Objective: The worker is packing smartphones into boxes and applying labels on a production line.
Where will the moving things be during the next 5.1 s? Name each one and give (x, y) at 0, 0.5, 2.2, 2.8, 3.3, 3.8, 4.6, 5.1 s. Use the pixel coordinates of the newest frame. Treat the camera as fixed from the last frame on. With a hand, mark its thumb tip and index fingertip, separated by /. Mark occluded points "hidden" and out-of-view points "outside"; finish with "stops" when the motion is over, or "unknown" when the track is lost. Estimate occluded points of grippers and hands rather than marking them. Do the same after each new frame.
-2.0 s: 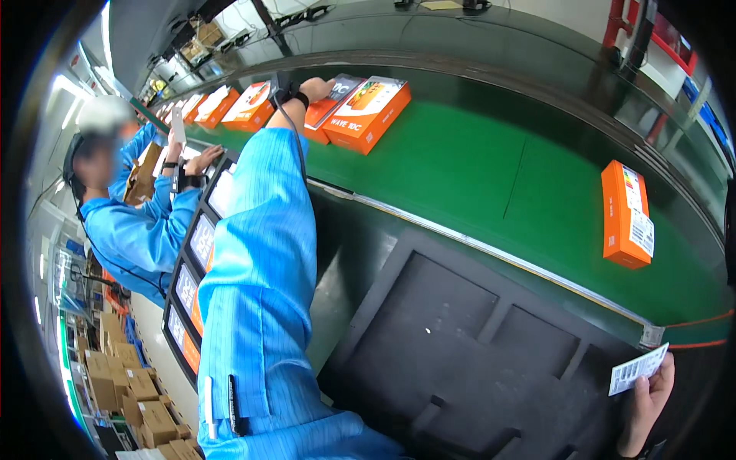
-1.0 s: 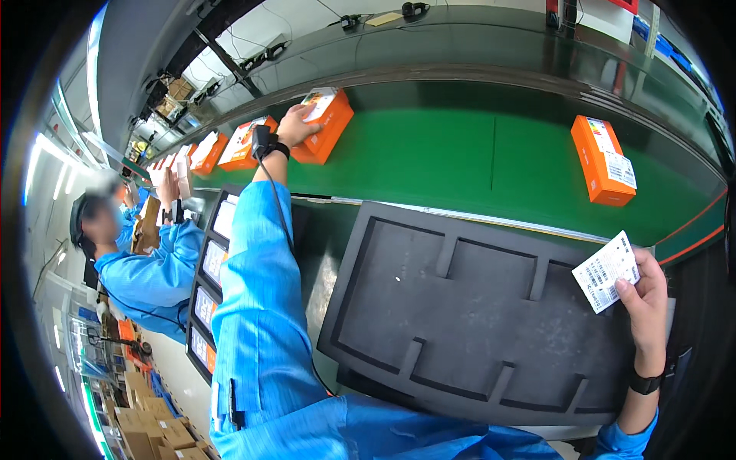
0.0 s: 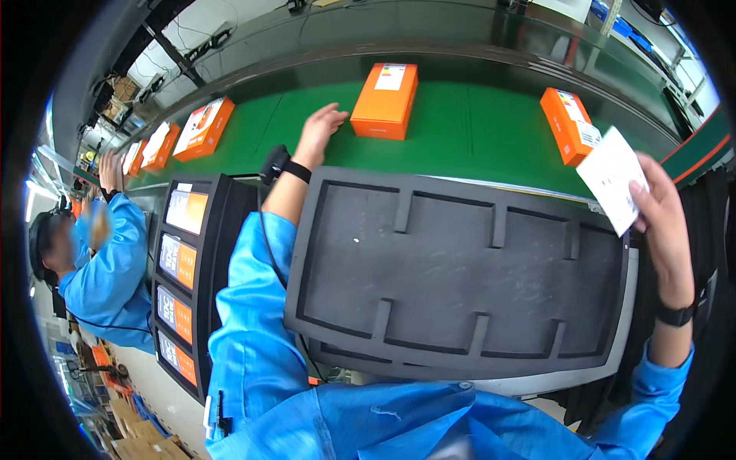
orange phone box: (385, 101) (411, 103) (534, 130) stops
white barcode label: (613, 179) (425, 104) (564, 145) stops
empty black foam tray: (454, 274) (454, 274) (487, 274) (539, 349) outside hidden hidden hidden
10C Wave smartphone: hidden hidden hidden hidden (383, 304) (383, 304) (388, 275) (280, 259)
left hand: (339, 113)/(339, 108) (379, 138)/(381, 124) (244, 219)/(240, 191) (243, 246)/(245, 109) (520, 448)/(536, 438) (518, 425)/(529, 419) (360, 275)/(364, 259) (247, 285)/(261, 261)
right hand: (626, 179)/(616, 159) (442, 90)/(446, 78) unknown

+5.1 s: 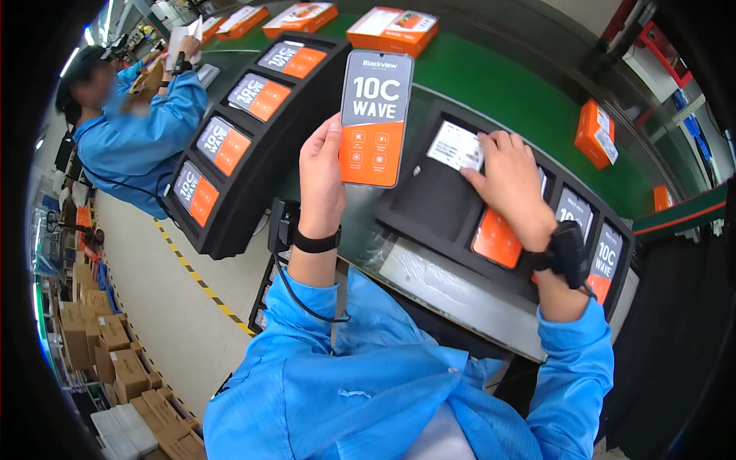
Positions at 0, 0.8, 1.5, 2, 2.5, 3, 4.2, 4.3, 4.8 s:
10C Wave smartphone: (375, 118) (386, 27) (414, 29) (420, 37) (420, 37) hidden hidden hidden hidden
orange phone box: (393, 31) (393, 31) (393, 31) (442, 37) (455, 46) (445, 38) (478, 71) (486, 75) (486, 75)
white barcode label: (455, 146) (430, 180) (429, 183) (433, 186) (417, 189) (399, 192) (542, 89) (523, 81) (497, 76)
left hand: (337, 122)/(357, 112) (370, 20)/(369, 24) (414, 27)/(398, 17) (470, 70)/(455, 43) (479, 78)/(472, 51) (448, 45)/(446, 26) (464, 74)/(450, 57) (460, 72)/(447, 59) (437, 43)/(450, 41)
right hand: (471, 167)/(484, 141) (450, 185)/(454, 162) (454, 187)/(457, 162) (447, 189)/(449, 170) (438, 191)/(441, 176) (432, 197)/(437, 183) (543, 78)/(543, 74) (521, 68)/(522, 65) (553, 96)/(556, 83)

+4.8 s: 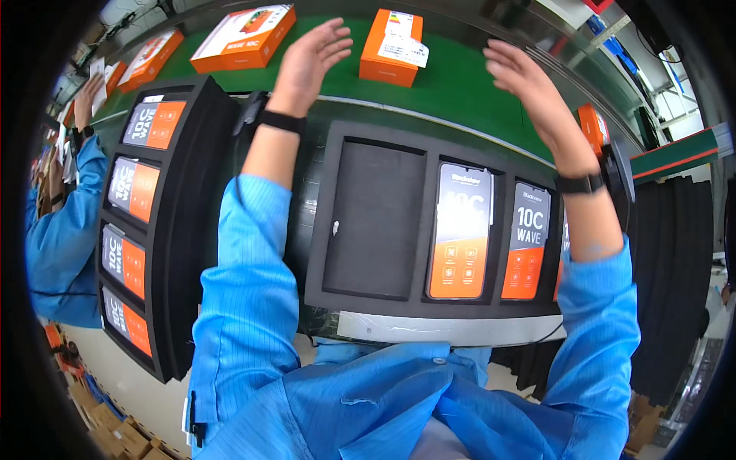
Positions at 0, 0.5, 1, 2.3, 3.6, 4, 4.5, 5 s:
10C Wave smartphone: (461, 231) (461, 231) (461, 231) outside (313, 23) hidden hidden hidden
orange phone box: (243, 38) (243, 38) (243, 38) (243, 38) (338, 37) (385, 29) (343, 35) (357, 29)
white barcode label: (491, 198) (491, 198) (491, 198) (479, 210) (478, 218) (483, 218) (481, 215) (557, 204)
left hand: (330, 29)/(347, 23) (455, 194)/(462, 156) (451, 167)/(440, 150) outside (388, 48)/(367, 20) (400, 36)/(399, 5) (354, 32)/(344, 9) (349, 14)/(344, 7)
right hand: (498, 69)/(496, 49) (503, 189)/(499, 168) (525, 163)/(515, 156) (483, 227)/(493, 198) (478, 237)/(485, 207) (476, 236)/(485, 208) (473, 236)/(483, 211) (496, 205)/(499, 193)

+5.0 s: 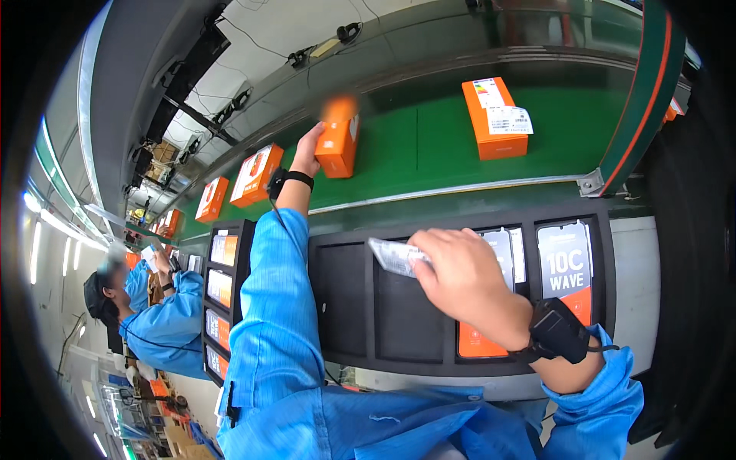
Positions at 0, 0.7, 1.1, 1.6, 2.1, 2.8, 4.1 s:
10C Wave smartphone: (488, 293) (488, 293) (488, 293) (488, 293) (488, 293) (470, 296) (474, 296)
orange phone box: (338, 138) (416, 142) stops
white barcode label: (398, 256) (354, 146) (394, 182) stops
white barcode label: (519, 255) (519, 255) (519, 255) (519, 255) (519, 255) (519, 255) (532, 158)
left hand: (326, 130)/(325, 122) (353, 137)/(355, 133) (346, 143)/(346, 133) (464, 264)/(463, 235) (480, 285)/(489, 256) (488, 337)/(489, 317) (419, 226)/(460, 231)
right hand: (421, 262)/(422, 250) (473, 171)/(474, 146) (494, 158)/(492, 143) (502, 149)/(498, 147) (507, 152)/(505, 147) (515, 213)/(513, 204) (550, 160)/(552, 148)

